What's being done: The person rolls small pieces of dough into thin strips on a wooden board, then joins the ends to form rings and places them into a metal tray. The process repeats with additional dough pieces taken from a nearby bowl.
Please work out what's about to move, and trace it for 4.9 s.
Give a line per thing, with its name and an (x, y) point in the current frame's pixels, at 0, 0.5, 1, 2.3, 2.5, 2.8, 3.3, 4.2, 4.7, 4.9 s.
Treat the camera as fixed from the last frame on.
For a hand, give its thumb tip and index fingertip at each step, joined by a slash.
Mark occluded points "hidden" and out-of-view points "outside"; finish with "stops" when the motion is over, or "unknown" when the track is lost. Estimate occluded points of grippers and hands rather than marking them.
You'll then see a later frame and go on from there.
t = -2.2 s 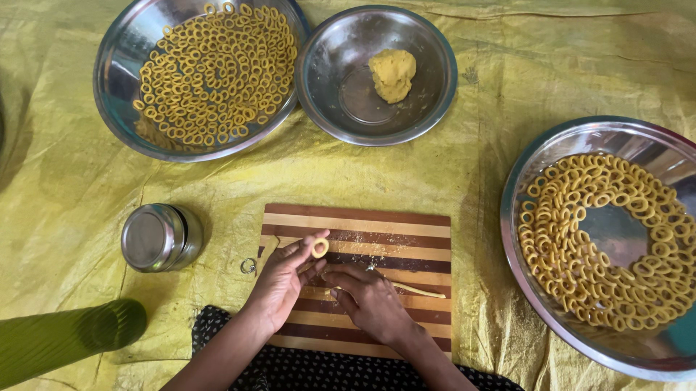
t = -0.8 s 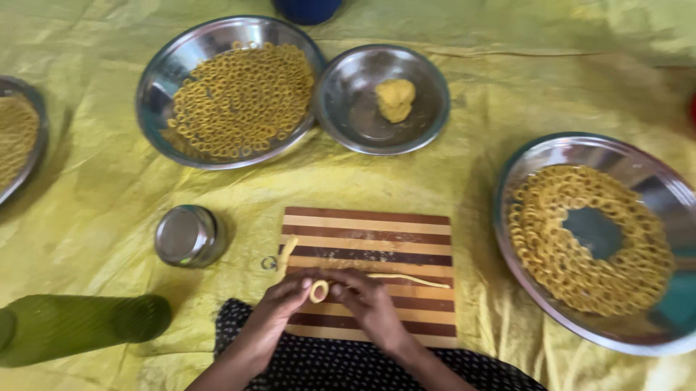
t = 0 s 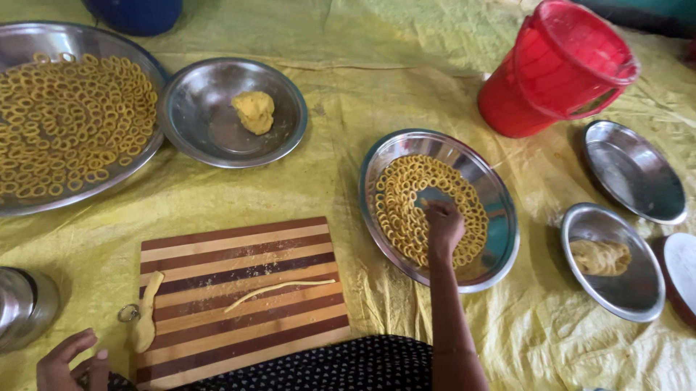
thin dough strip: (278, 286) (278, 286) (278, 286) (278, 286) (278, 286) (246, 302) (244, 300) (227, 301) (243, 296) (245, 296)
left hand: (104, 344)/(95, 334) (121, 365)/(105, 350) (126, 361)/(115, 347) (136, 334)/(122, 323) (175, 323)/(169, 310) (215, 313)/(218, 304) (230, 324)/(234, 322) (208, 299)/(205, 292) (212, 320)/(223, 316) (227, 328)/(235, 324)
right hand: (431, 209)/(433, 202) (423, 209)/(429, 204) (423, 209)/(428, 206) (337, 231)/(336, 228) (262, 299)/(256, 288) (251, 302)/(249, 295) (252, 301)/(248, 294) (246, 306)/(242, 296) (251, 294)/(247, 288) (252, 293)/(246, 288)

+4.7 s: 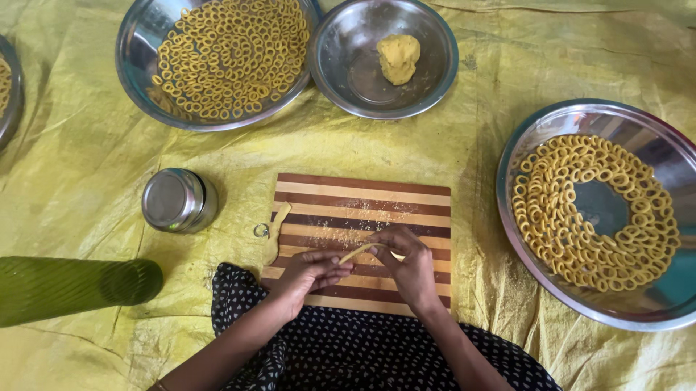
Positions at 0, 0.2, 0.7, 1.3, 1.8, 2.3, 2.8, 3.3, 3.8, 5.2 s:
thin dough strip: (367, 248) (367, 248) (351, 245) (358, 241) (357, 240) (374, 257) (370, 264) (363, 269) (397, 253) (397, 253)
small dough ring: hidden hidden hidden (353, 247) (352, 250) (323, 248) (314, 258) (308, 264) (335, 262) (608, 179)
left hand: (334, 258)/(344, 258) (345, 271)/(352, 270) (342, 252)/(344, 246) (351, 256)/(351, 251) (350, 260)/(350, 252) (311, 246)/(314, 247) (307, 258)/(310, 262) (304, 254)/(313, 258) (314, 254)/(328, 251) (284, 250)/(289, 254)
right hand: (374, 249)/(372, 241) (375, 248)/(371, 242) (366, 257)/(361, 250) (363, 257)/(363, 246) (363, 257)/(362, 248) (355, 264)/(350, 257) (354, 262)/(351, 260) (344, 265)/(339, 259) (343, 261)/(339, 250) (609, 190)/(612, 182)

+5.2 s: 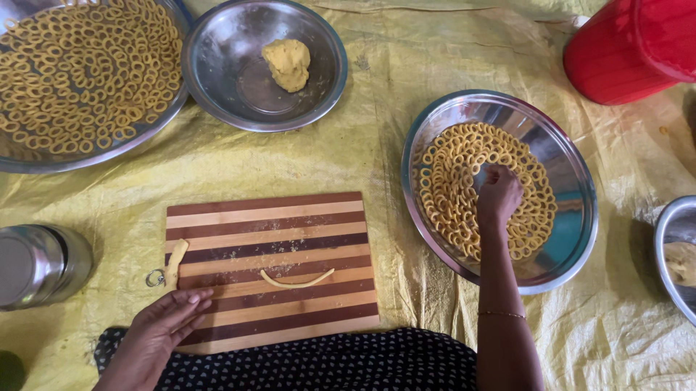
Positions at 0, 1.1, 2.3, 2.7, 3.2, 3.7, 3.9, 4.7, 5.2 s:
thin dough strip: (297, 285) (243, 305) (242, 288) (252, 282) (258, 280) (271, 264) (270, 274) (265, 310) (265, 310)
small dough ring: hidden hidden hidden hidden (266, 273) (242, 266) (237, 262) (257, 283) (254, 289)
left hand: (194, 299)/(200, 300) (263, 282)/(267, 273) (261, 279)/(262, 276) (261, 280)/(262, 280) (261, 281)/(264, 276) (236, 271)/(244, 267) (232, 268)/(241, 265) (251, 281)/(256, 280) (251, 287)/(254, 281)
right hand: (487, 177)/(488, 171) (289, 279)/(287, 273) (275, 278)/(277, 251) (276, 277)/(277, 255) (276, 280)/(276, 258) (286, 275)/(268, 272) (271, 287)/(263, 279) (264, 283)/(262, 272) (263, 288)/(257, 281)

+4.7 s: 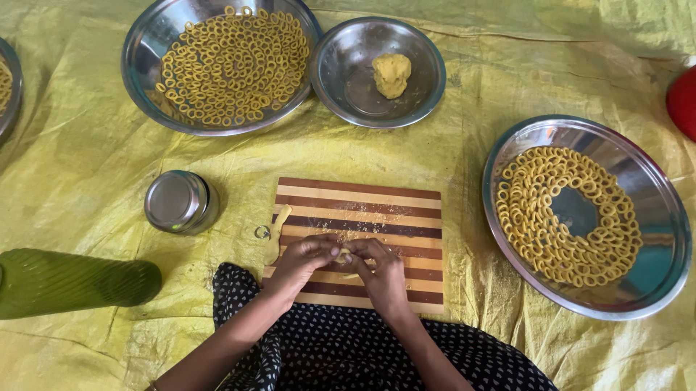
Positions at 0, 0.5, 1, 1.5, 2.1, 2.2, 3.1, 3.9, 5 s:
small dough ring: (343, 256) (340, 261) (344, 256) (342, 255) (342, 255) (343, 256) (340, 257) hidden (588, 197)
left hand: (337, 254)/(340, 255) (336, 259)/(339, 256) (335, 263)/(339, 260) (337, 261)/(335, 255) (336, 257)/(336, 251) (337, 256)/(337, 257) (336, 259)/(337, 257) (300, 253)/(305, 252) (243, 232)/(249, 229)
right hand: (350, 257)/(349, 247) (348, 261)/(345, 253) (356, 255)/(345, 244) (347, 260)/(347, 245) (351, 260)/(350, 245) (351, 260)/(349, 246) (350, 261)/(350, 246) (454, 221)/(458, 212) (602, 206)/(599, 192)

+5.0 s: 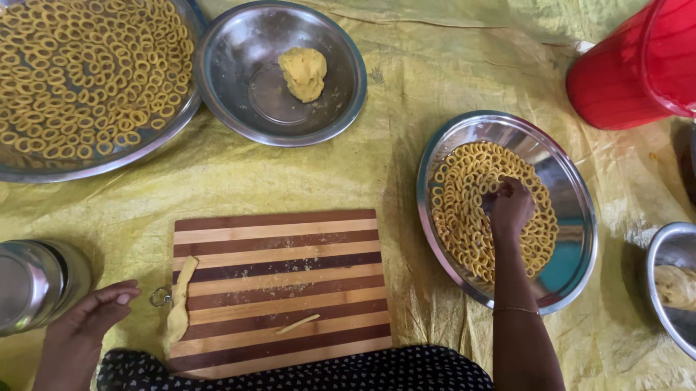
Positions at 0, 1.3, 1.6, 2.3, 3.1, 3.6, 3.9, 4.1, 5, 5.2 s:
thin dough strip: (298, 324) (289, 330) (283, 319) (283, 306) (270, 302) (275, 308) (277, 309) (277, 310) (268, 318) (267, 319)
left hand: (125, 301)/(135, 292) (277, 333)/(277, 322) (282, 327)/(282, 319) (271, 316)/(275, 312) (265, 309)/(268, 307) (275, 316)/(273, 307) (273, 316)/(274, 310) (271, 316)/(272, 311) (262, 314)/(266, 306) (264, 318)/(265, 312)
right hand: (508, 192)/(504, 179) (304, 320)/(300, 314) (296, 312)/(297, 304) (303, 298)/(298, 289) (288, 308)/(287, 304) (281, 314)/(286, 302) (284, 309)/(287, 299) (287, 307)/(288, 298) (278, 315)/(275, 301) (277, 317)/(272, 302)

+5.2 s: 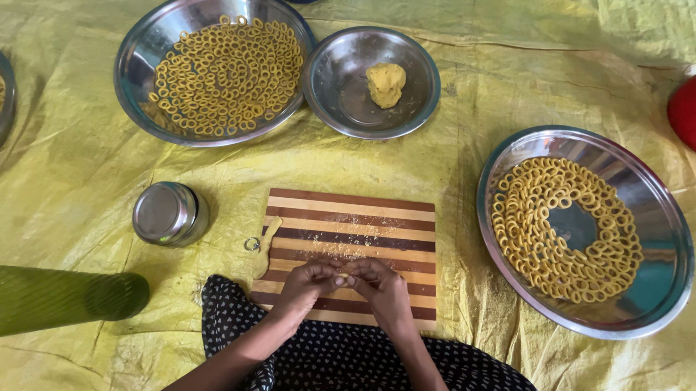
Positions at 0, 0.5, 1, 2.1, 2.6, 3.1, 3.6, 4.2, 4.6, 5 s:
thin dough strip: (343, 279) (345, 276) (339, 269) (333, 265) (326, 265) (330, 259) (330, 256) (331, 257) (331, 254) (335, 258)
left hand: (340, 282)/(341, 278) (343, 282)/(346, 280) (342, 280)/(341, 279) (331, 269)/(333, 268) (322, 254)/(328, 263) (325, 257)/(332, 265) (324, 253)/(330, 262) (329, 255)/(334, 263) (334, 262)/(336, 265) (335, 264)/(338, 261)

